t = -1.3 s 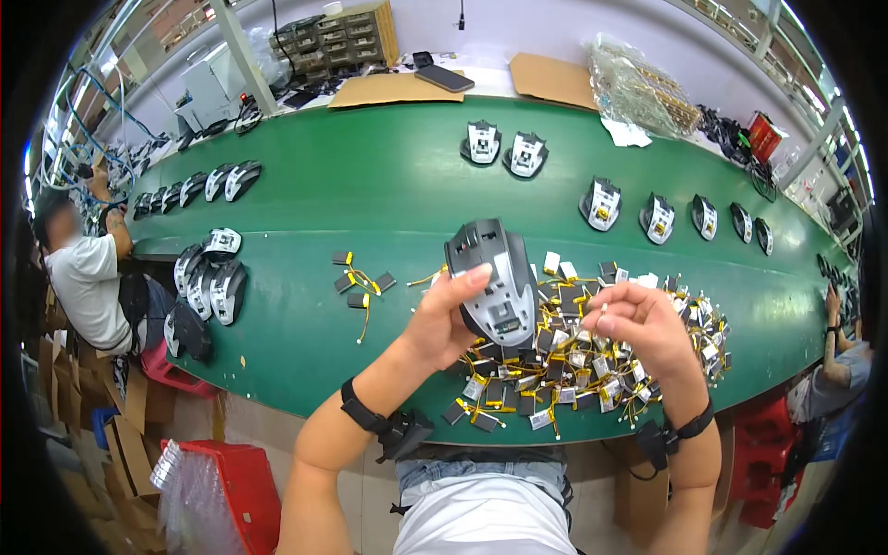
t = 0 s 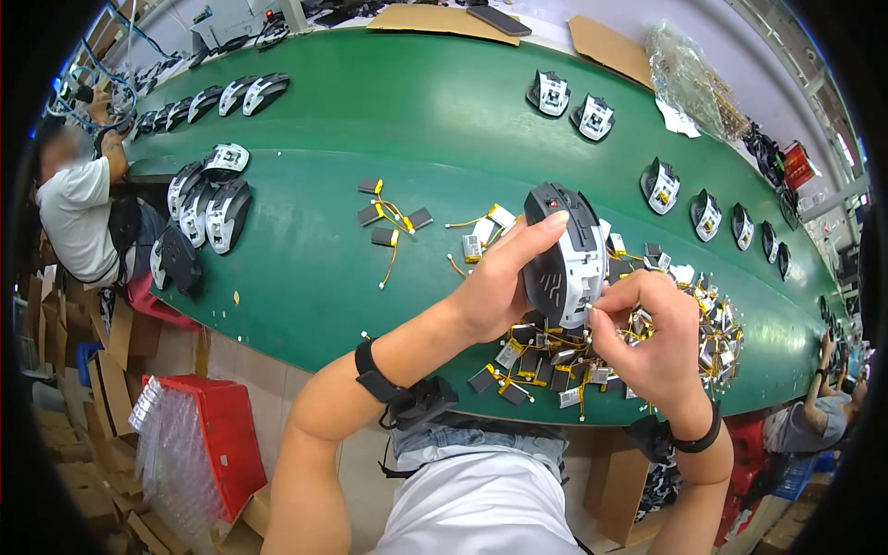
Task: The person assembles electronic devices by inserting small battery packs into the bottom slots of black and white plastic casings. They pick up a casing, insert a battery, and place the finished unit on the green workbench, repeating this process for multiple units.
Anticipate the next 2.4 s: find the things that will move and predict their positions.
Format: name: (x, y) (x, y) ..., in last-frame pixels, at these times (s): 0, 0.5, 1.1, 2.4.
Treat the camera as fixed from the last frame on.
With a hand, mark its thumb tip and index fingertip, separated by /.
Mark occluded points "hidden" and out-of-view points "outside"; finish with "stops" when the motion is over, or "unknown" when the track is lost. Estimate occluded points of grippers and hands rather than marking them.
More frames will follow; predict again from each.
small battery pack with wire lead: (599, 314) hidden hidden (568, 344)
left hand: (550, 211)/(596, 228) (558, 215)/(580, 228) (542, 207)/(577, 226) (546, 281)/(544, 169)
right hand: (597, 318)/(608, 314) (603, 323)/(601, 315) (592, 306)/(599, 311) (571, 308)/(560, 296)

